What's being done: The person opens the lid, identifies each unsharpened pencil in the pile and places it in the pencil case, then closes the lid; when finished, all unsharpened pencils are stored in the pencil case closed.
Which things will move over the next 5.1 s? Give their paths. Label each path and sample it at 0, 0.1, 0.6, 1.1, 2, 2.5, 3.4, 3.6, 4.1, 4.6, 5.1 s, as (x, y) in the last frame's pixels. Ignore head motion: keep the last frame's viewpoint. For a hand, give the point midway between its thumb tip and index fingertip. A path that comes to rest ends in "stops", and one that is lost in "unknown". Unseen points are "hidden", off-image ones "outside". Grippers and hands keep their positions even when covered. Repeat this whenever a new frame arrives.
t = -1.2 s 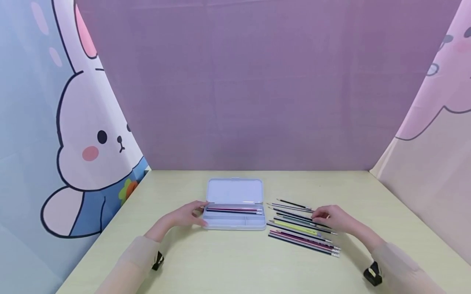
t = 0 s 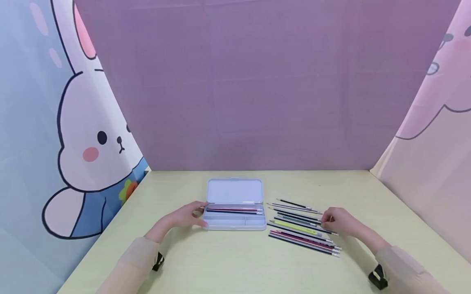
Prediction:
dark blue unsharpened pencil: (304, 220) (304, 218) (301, 211) (296, 205) (275, 200) (261, 200) (240, 204) (236, 205) (233, 211) stops
right hand: (321, 227) (321, 226) (319, 219) (312, 212) (291, 206) (278, 205) (256, 207) (252, 208) (247, 212) stops

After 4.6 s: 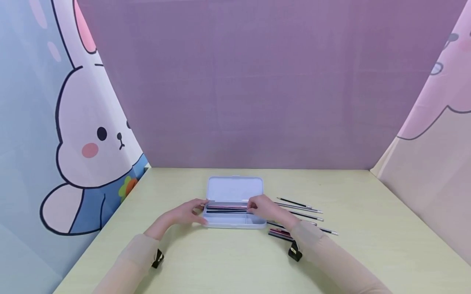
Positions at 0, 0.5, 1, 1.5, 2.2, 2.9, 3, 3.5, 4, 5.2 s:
right hand: (246, 212) (246, 212) (246, 211) (252, 203) (275, 199) (297, 213) (300, 215) (308, 222) (312, 225) (315, 225)

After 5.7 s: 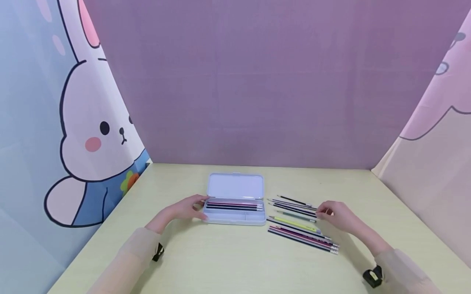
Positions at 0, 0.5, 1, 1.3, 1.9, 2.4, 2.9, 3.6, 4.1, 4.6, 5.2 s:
dark blue unsharpened pencil: (300, 211) (292, 204) (278, 202) (270, 200) (253, 200) (241, 201) (233, 204) stops
right hand: (316, 216) (305, 210) (293, 207) (285, 205) (267, 204) (256, 204) (246, 206) (242, 210) (242, 210) (242, 209) (246, 204)

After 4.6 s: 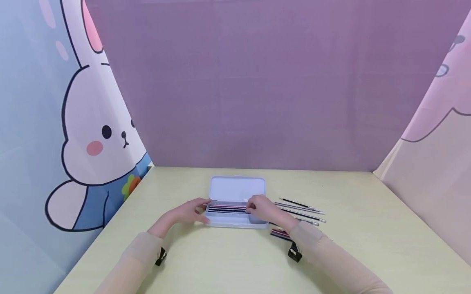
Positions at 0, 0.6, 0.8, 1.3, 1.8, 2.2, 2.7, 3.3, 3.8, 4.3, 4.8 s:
right hand: (245, 212) (249, 206) (254, 206) (270, 203) (285, 207) (294, 211) (301, 224) (309, 236) (311, 238) (312, 239) (316, 232)

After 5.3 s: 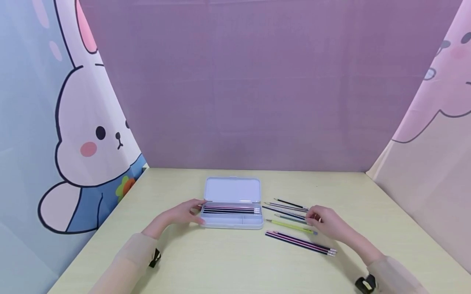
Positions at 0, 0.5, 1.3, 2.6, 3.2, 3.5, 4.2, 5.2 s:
dark blue unsharpened pencil: (291, 215) (278, 207) (254, 203) (230, 208) stops
right hand: (305, 221) (293, 214) (270, 206) (245, 210) (243, 212) (240, 212) (243, 208) (262, 212)

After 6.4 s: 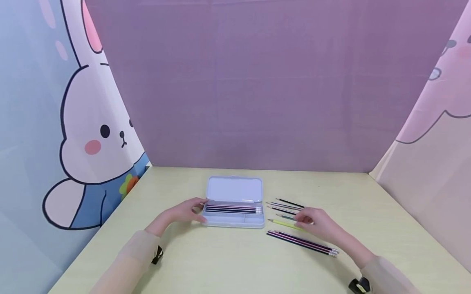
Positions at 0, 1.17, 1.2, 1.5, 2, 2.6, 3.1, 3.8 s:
red striped unsharpened pencil: (301, 242) (301, 242) (301, 242) (301, 242) (301, 243) (301, 243) (302, 240) (301, 223)
right hand: (294, 224) (311, 247) (311, 247) (313, 249) (314, 250) (316, 251) (317, 245) (316, 227)

